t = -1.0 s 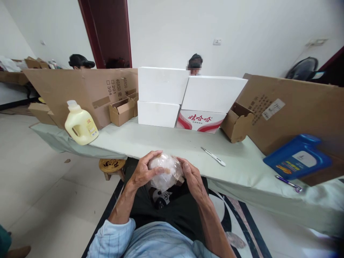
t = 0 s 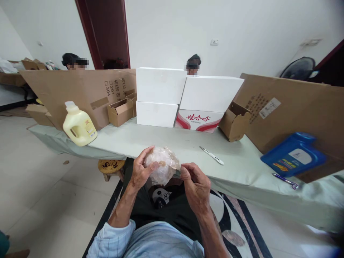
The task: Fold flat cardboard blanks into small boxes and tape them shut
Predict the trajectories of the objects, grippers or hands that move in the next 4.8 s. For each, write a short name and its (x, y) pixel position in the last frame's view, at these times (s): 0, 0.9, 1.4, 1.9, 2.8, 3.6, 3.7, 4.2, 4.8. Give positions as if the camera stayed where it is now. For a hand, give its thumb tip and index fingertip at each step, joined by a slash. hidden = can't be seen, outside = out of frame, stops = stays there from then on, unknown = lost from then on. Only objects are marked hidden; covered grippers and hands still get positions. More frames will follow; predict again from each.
ball of crumpled clear tape: (162, 165) (165, 167) (162, 169) (165, 170) (162, 166) (164, 164) (164, 163) (167, 161) (169, 158)
left hand: (158, 162)/(154, 148) (164, 167)/(158, 150) (160, 166)/(159, 152) (158, 168)/(160, 151) (162, 162)/(157, 147) (159, 156)/(156, 150) (158, 155)/(154, 149) (165, 161)/(159, 150) (168, 166)/(161, 148)
right hand: (181, 167)/(179, 170) (176, 163)/(178, 168) (176, 164)/(175, 170) (176, 159)/(180, 170) (172, 160)/(170, 166) (181, 159)/(174, 156) (182, 163)/(178, 156) (174, 166)/(178, 154) (175, 164)/(179, 153)

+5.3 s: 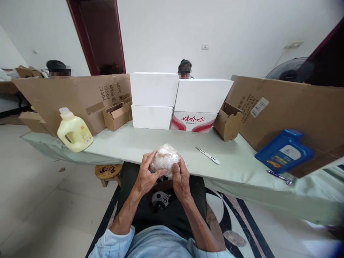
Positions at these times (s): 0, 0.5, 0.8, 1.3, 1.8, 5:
ball of crumpled clear tape: (165, 160) (166, 163) (161, 167) (159, 163) (168, 154) (174, 129)
small brown cardboard box: (116, 117) (116, 117) (116, 117) (116, 117) (116, 117) (121, 123)
left hand: (166, 170)/(157, 150) (165, 175)/(159, 150) (160, 172)/(156, 149) (163, 167)/(155, 152) (161, 154)/(156, 143) (112, 125)/(112, 126)
right hand: (175, 162)/(174, 153) (177, 162)/(171, 153) (175, 163)/(170, 152) (165, 168)/(166, 153) (169, 160)/(175, 146) unknown

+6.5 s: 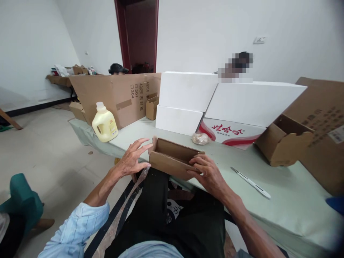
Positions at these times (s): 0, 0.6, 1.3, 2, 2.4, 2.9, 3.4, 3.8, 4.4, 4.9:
small brown cardboard box: (175, 158) (181, 169) (178, 171) (179, 163) stops
white utility knife: (253, 184) (253, 184) (253, 184) (253, 184) (250, 180) (204, 162) (195, 162) (198, 161) (191, 159) (197, 159)
left hand: (149, 162)/(154, 145) (151, 169)/(157, 153) (154, 172)/(165, 148) (160, 173)/(168, 153) (160, 174)/(168, 157) stops
right hand: (187, 170)/(188, 171) (204, 163)/(199, 166) (194, 157)/(193, 164) (235, 171)/(234, 171) (253, 182)/(251, 187) (213, 165)/(210, 168) (204, 162)/(206, 165) (204, 161)/(204, 160) (200, 159)/(204, 162) (206, 158)/(211, 164)

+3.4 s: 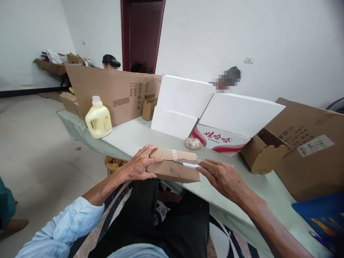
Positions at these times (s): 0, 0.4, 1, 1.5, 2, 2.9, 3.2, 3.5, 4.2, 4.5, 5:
white utility knife: (190, 166) (194, 164) (188, 162) (192, 162) (218, 179) (226, 187) stops
clear tape strip: (175, 156) (175, 156) (175, 156) (175, 156) (175, 156) hidden hidden hidden (186, 158) (184, 157) (175, 146)
left hand: (154, 177)/(163, 160) (154, 176)/(163, 161) (154, 177)/(163, 161) (154, 176)/(163, 160) (155, 174)/(164, 156) (171, 156)/(174, 154) (175, 157)/(174, 158) (178, 158)/(178, 159) (179, 158)/(177, 161) (179, 156)/(176, 157) (172, 139)/(169, 140)
right hand: (198, 165)/(198, 169) (198, 164)/(198, 164) (195, 163)/(197, 166) (200, 162)/(203, 167) (221, 179)/(220, 181) (176, 172)/(180, 159) (179, 167)/(187, 152) (179, 167)/(184, 154) (179, 168)/(183, 156) stops

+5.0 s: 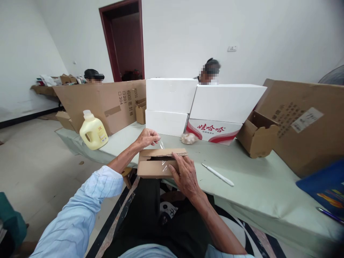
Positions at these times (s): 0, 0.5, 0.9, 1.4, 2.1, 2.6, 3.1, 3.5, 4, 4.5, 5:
small brown cardboard box: (162, 163) (160, 161) (159, 159) (160, 158) (161, 159) (163, 160) (164, 160) (164, 160) (162, 160) (166, 147) (167, 143)
clear tape strip: (161, 143) (150, 137) hidden hidden hidden hidden hidden hidden (162, 169) (151, 156) (155, 155)
left hand: (161, 138)/(158, 139) (154, 130)/(151, 133) (156, 140)/(153, 143) (163, 163)/(164, 164) (159, 154)/(161, 152) (165, 156)/(164, 155) (164, 152)/(166, 155) (165, 162)/(163, 168) (162, 171)/(160, 179) (152, 153)/(149, 157) (154, 150)/(152, 152)
right hand: (171, 165)/(171, 152) (169, 162)/(168, 151) (168, 156)/(167, 146) (168, 155)/(167, 146) (168, 154)/(167, 145) (170, 155)/(169, 147) (171, 155)/(170, 146) (172, 154)/(171, 144) (172, 151)/(171, 143) (174, 137)/(175, 131) (163, 145)/(162, 142)

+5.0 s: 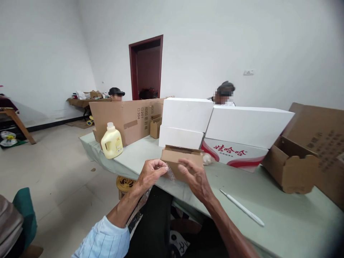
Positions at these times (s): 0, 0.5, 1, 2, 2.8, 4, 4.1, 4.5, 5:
clear tape strip: (170, 174) (174, 178) (178, 181) (196, 183) hidden hidden hidden hidden hidden
left hand: (170, 168)/(167, 170) (176, 170)/(173, 176) (180, 177)/(176, 179) (191, 176)/(190, 178) (173, 156)/(175, 157) stops
right hand: (179, 165)/(178, 161) (175, 179)/(172, 183) (181, 183)/(177, 187) (201, 188)/(198, 193) (207, 157)/(207, 160) (207, 160)/(205, 157) (207, 160)/(206, 156) (208, 159)/(207, 159) (210, 158)/(210, 158)

